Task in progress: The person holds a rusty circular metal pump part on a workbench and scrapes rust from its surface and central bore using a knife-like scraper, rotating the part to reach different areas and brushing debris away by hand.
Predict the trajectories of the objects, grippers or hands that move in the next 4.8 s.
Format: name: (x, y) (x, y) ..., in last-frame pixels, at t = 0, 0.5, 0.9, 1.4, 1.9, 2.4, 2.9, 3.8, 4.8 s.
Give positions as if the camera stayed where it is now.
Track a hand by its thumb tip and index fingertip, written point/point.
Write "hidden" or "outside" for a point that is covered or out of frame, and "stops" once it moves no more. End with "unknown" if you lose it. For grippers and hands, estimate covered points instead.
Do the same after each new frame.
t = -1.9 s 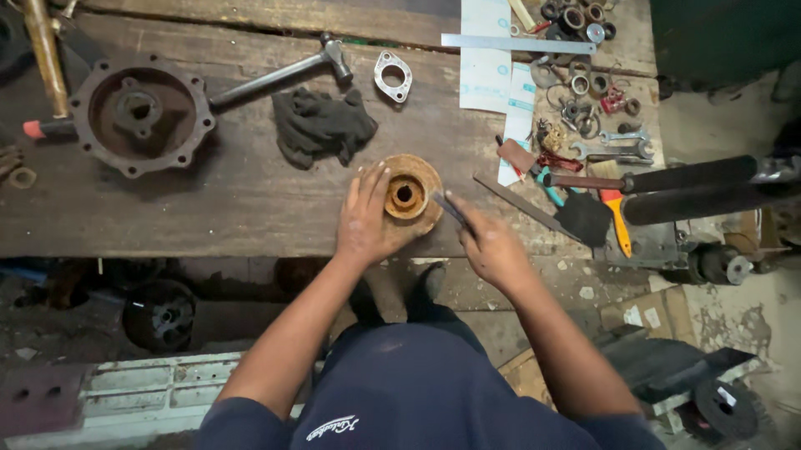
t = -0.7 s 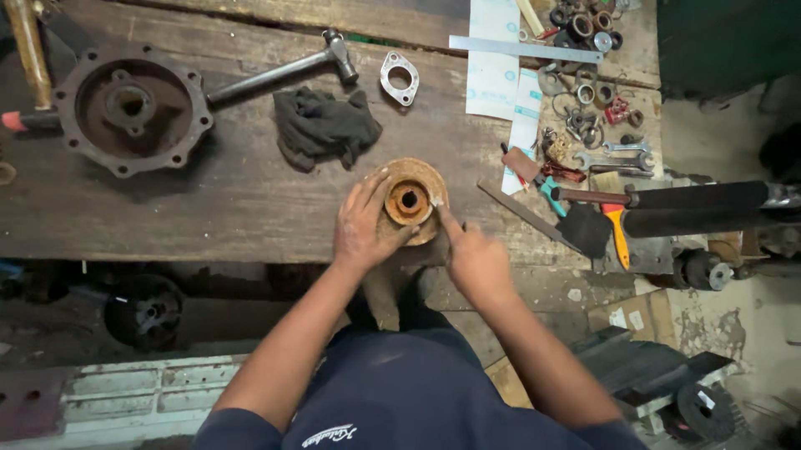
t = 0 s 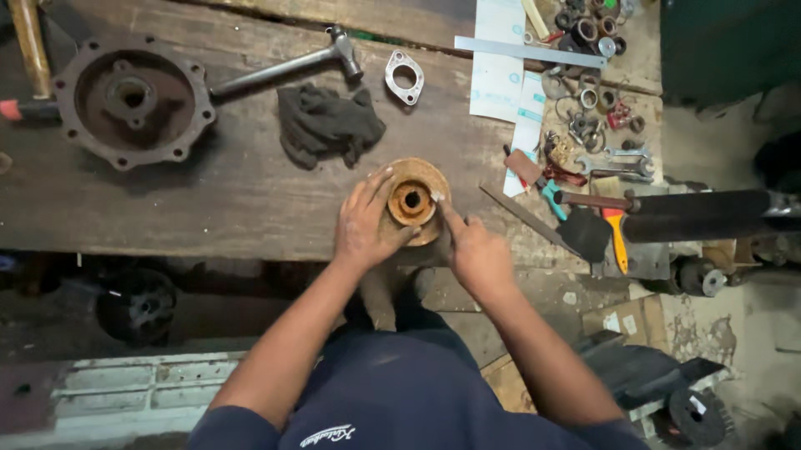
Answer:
knife-like metal scraper: (444, 207) (440, 201) (445, 208) (442, 199) (439, 192) (492, 225) (481, 155) (447, 142) (453, 144)
left hand: (419, 230)/(395, 174) (421, 227)/(392, 171) (422, 226)/(394, 170) (420, 225)/(396, 168) (418, 226)/(400, 163) (428, 230)/(371, 165) (399, 224)/(394, 155) (423, 223)/(408, 167) (423, 225)/(409, 166)
right hand: (455, 236)/(442, 200) (449, 233)/(441, 197) (459, 232)/(443, 198) (459, 222)/(442, 190) (447, 204)/(443, 187) (492, 246)/(483, 215) (468, 137)/(463, 146) (461, 105)/(439, 137) (470, 126)/(445, 161)

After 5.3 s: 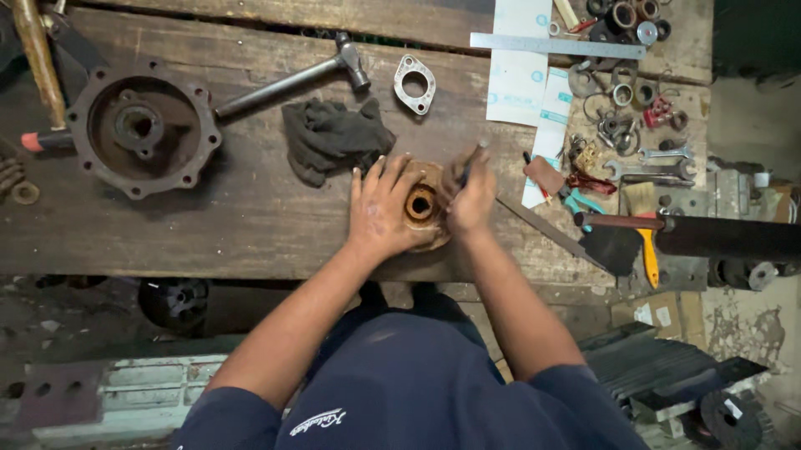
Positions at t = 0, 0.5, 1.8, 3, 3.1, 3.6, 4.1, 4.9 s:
knife-like metal scraper: (468, 169) (461, 179) (462, 138) (457, 152) (457, 157) (465, 173) (471, 172) (462, 228)
right hand: (492, 143)/(461, 165) (491, 150)/(462, 168) (482, 109)/(452, 141) (477, 119)/(450, 151) (481, 121)/(454, 152) (491, 142)/(461, 164) (499, 138)/(465, 159) (466, 241)/(481, 239)

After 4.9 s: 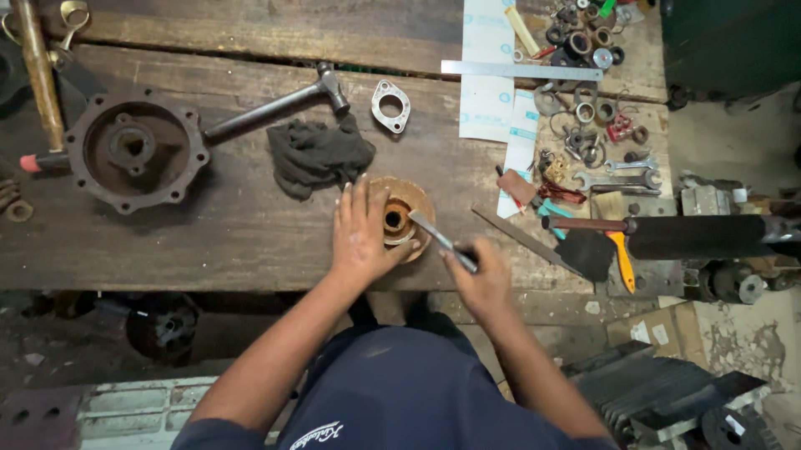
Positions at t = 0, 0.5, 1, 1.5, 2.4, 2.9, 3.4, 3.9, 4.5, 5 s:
knife-like metal scraper: (442, 240) (424, 242) (434, 234) (441, 233) (436, 225) (437, 223) (436, 222) (433, 217) (441, 228) (436, 227)
left hand: (412, 247)/(383, 188) (409, 248)/(384, 187) (416, 252)/(393, 191) (421, 252)/(398, 193) (422, 251)/(398, 196) (420, 250)/(393, 192) (416, 255)/(395, 196) (413, 257)/(398, 194) (408, 259)/(406, 188) (420, 260)/(378, 192)
right hand: (446, 252)/(461, 249) (440, 264)/(442, 234) (449, 262)/(433, 225) (453, 264)/(440, 225) (452, 257)/(437, 217) (455, 252)/(435, 215) (454, 248)/(430, 212) (453, 242)/(430, 210) (461, 246)/(433, 216) (456, 243)/(430, 210)

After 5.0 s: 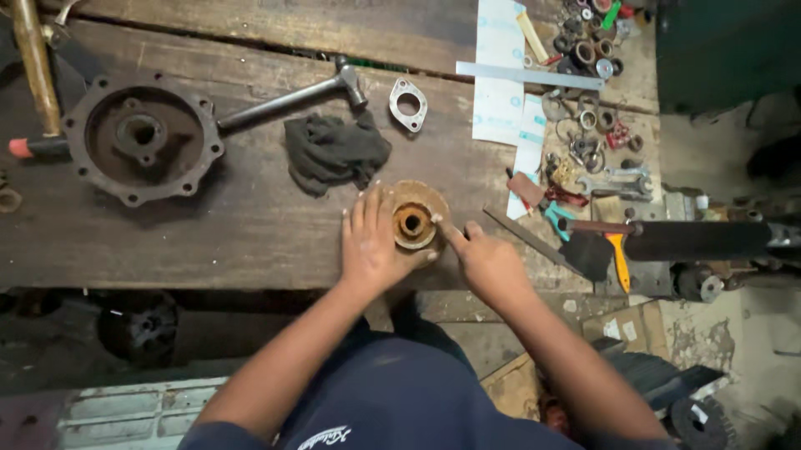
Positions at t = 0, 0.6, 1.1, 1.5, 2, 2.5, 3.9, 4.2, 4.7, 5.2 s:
left hand: (429, 259)/(390, 191) (420, 253)/(408, 185) (422, 247)/(411, 181) (418, 253)/(415, 184) (419, 252)/(419, 183) (419, 255)/(421, 190) (426, 248)/(408, 187) stops

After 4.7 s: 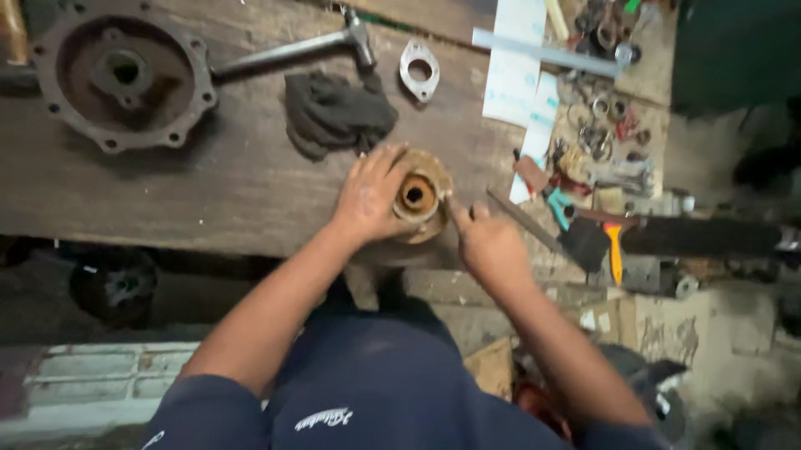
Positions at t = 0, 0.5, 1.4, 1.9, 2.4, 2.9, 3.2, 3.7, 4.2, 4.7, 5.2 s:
knife-like metal scraper: (453, 206) (449, 196) (449, 183) (452, 198) (492, 224) (458, 225) (461, 223) (440, 214) (444, 209) (447, 204) (448, 201)
left hand: (417, 227)/(414, 160) (420, 224)/(411, 155) (422, 226)/(411, 147) (421, 219)/(407, 145) (415, 222)/(401, 141) (424, 215)/(384, 134) (410, 232)/(365, 162) (420, 235)/(394, 164) (426, 228)/(398, 158) (427, 227)/(397, 168) (427, 222)/(395, 164)
right hand: (466, 219)/(449, 188) (468, 211)/(444, 178) (476, 210)/(445, 185) (468, 206)/(442, 180) (489, 236)/(484, 207) (462, 241)/(456, 212) (466, 240)/(456, 214) (460, 232)/(439, 205) (473, 220)/(435, 202) (472, 216)/(431, 204) (478, 210)/(427, 202)

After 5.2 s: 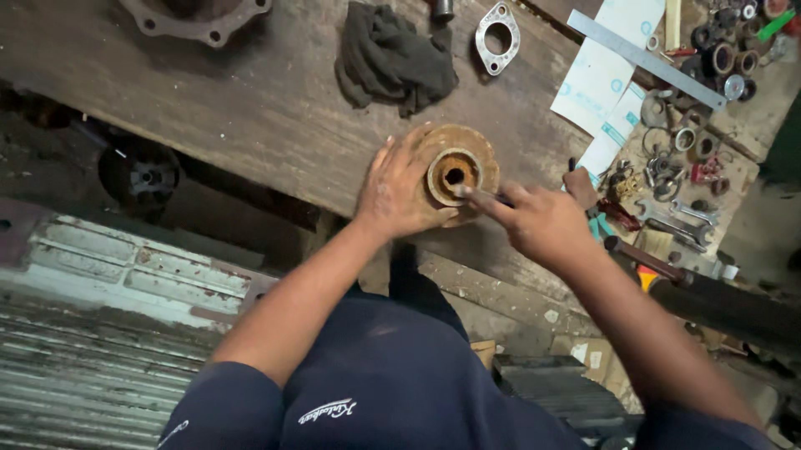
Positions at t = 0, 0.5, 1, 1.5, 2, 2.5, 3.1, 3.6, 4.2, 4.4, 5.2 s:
rusty round pump impeller: (454, 176) (455, 173) (455, 172) (457, 171) (457, 169) (457, 190) (462, 189) stops
knife-like metal scraper: (483, 195) (476, 193) (479, 197) (473, 194) (464, 191) (496, 228) (478, 205) (482, 218) (488, 222) (488, 213) (483, 206)
left hand: (455, 210)/(441, 139) (455, 210)/(443, 137) (454, 209)/(441, 135) (460, 205)/(443, 133) (460, 192)/(445, 120) (452, 241)/(437, 155) (447, 220)/(453, 145) (452, 225)/(455, 157) stops
right hand: (512, 215)/(461, 189) (510, 212)/(468, 187) (501, 221)/(463, 191) (496, 216)/(463, 183) (480, 218)/(455, 181) (498, 244)/(499, 213) (475, 243)/(482, 198) (485, 248)/(484, 215) (488, 249)/(488, 214) (485, 240)/(488, 209) (496, 234)/(484, 193)

